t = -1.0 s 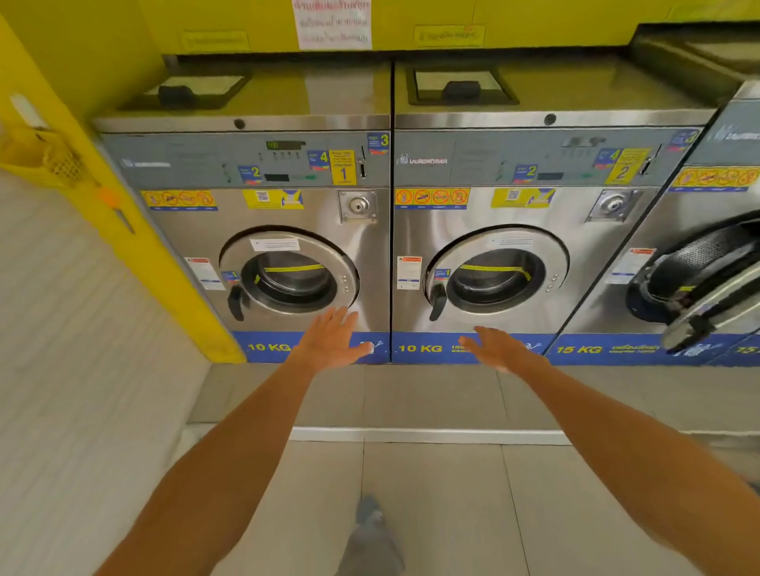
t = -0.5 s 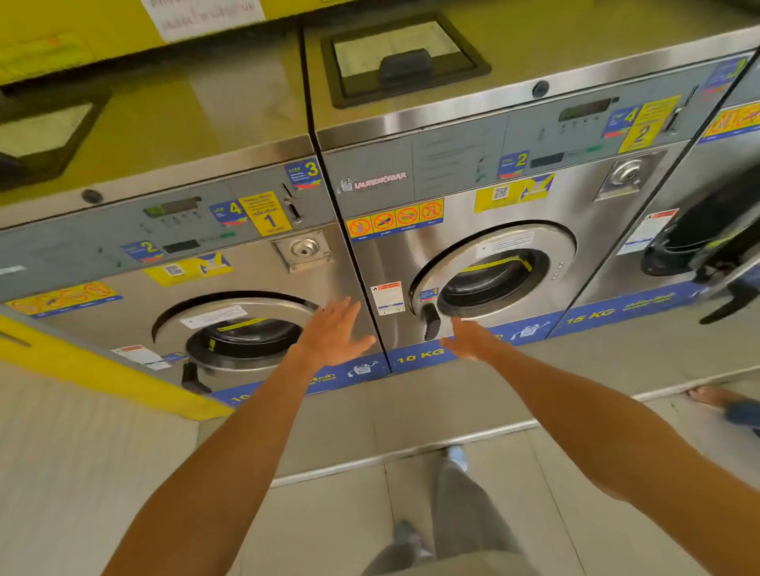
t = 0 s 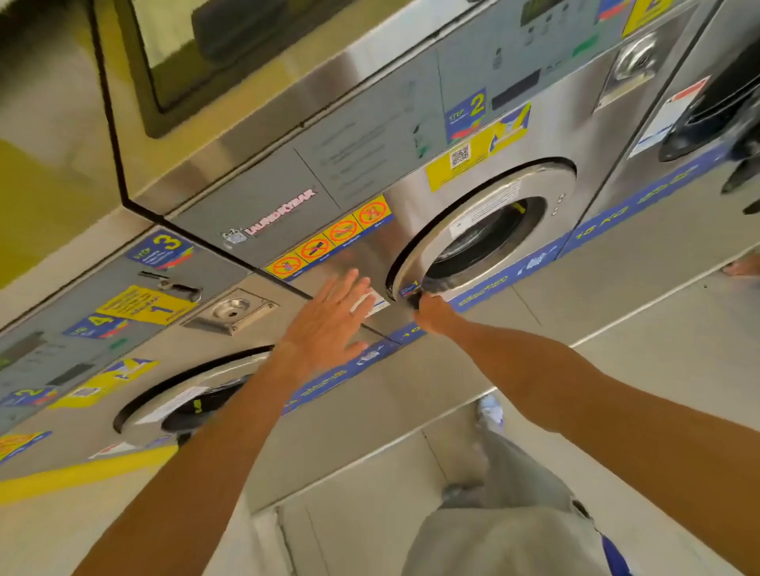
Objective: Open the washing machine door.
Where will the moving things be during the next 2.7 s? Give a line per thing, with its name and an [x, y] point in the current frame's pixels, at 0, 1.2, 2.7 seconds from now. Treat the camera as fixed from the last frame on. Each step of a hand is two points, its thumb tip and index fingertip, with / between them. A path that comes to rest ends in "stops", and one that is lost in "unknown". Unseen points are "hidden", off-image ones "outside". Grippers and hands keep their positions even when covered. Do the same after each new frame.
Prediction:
round steel washing machine door: [484, 234] [534, 303] [623, 295]
left hand: [369, 342]/[371, 292] [388, 333]/[372, 269] [451, 324]/[411, 278]
right hand: [422, 309]/[429, 302] [557, 376]/[593, 351] [707, 366]/[719, 324]

